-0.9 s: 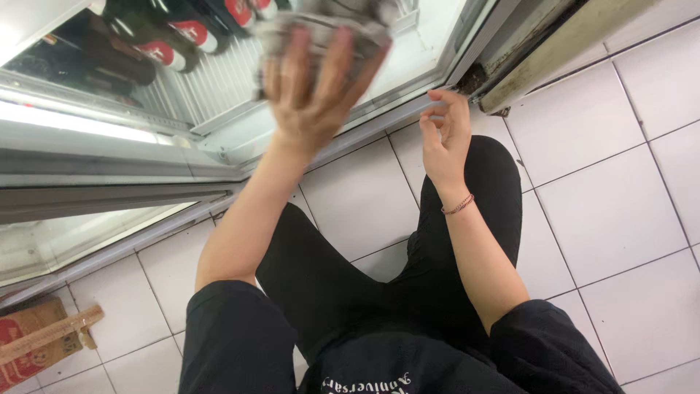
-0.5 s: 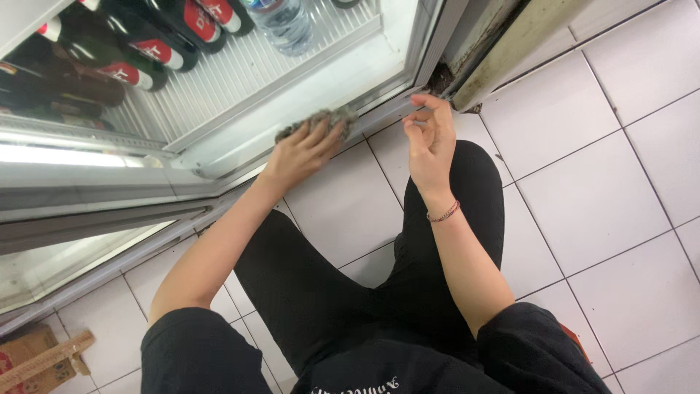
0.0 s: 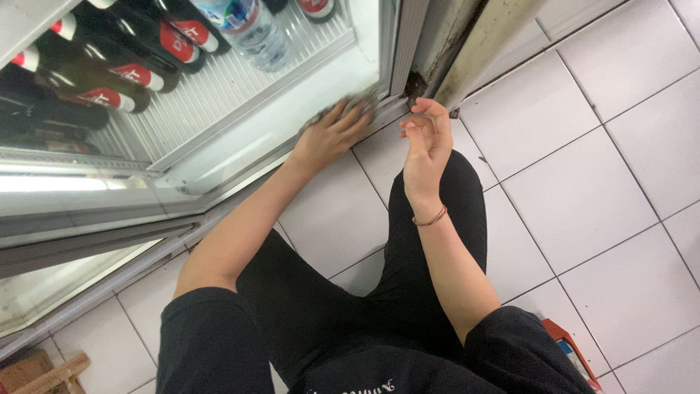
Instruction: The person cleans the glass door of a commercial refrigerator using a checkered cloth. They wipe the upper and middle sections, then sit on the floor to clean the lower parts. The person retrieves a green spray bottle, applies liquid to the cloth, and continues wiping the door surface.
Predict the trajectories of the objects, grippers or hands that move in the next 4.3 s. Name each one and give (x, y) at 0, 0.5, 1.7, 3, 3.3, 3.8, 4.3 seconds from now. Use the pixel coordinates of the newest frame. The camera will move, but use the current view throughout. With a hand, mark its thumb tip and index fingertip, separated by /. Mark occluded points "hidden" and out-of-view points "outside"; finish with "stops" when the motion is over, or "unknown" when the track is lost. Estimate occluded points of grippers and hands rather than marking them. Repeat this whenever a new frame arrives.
checkered cloth: (341, 111) outside (374, 107) (112, 233) (174, 229) outside (200, 218)
left hand: (356, 128)/(372, 107) outside (379, 122)/(392, 106) (139, 222)/(102, 259) (166, 227)/(160, 247) outside (204, 210)/(192, 228)
right hand: (409, 124)/(415, 105) (422, 123)/(428, 104) (386, 142)/(386, 126) (233, 222)/(220, 213) (235, 226)/(223, 218) (202, 231)/(188, 226) (203, 227)/(190, 221)

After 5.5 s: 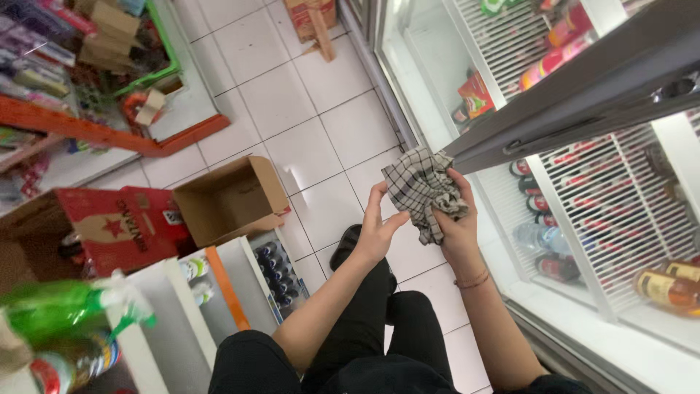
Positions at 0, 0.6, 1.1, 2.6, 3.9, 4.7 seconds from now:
checkered cloth: (424, 190) (306, 192) (183, 231) (139, 245) (81, 6) outside
green spray bottle: (63, 309) (63, 309) (63, 309) (45, 305) hidden outside
beige cloth: (11, 352) (11, 352) (11, 352) (98, 300) outside outside
left hand: (407, 213)/(395, 183) (295, 224)/(277, 205) (183, 272)/(157, 268) (112, 296)/(101, 289) outside outside
right hand: (431, 209)/(446, 167) (314, 201)/(315, 147) (183, 233)/(167, 210) (131, 245)/(123, 257) outside/(59, 12) outside

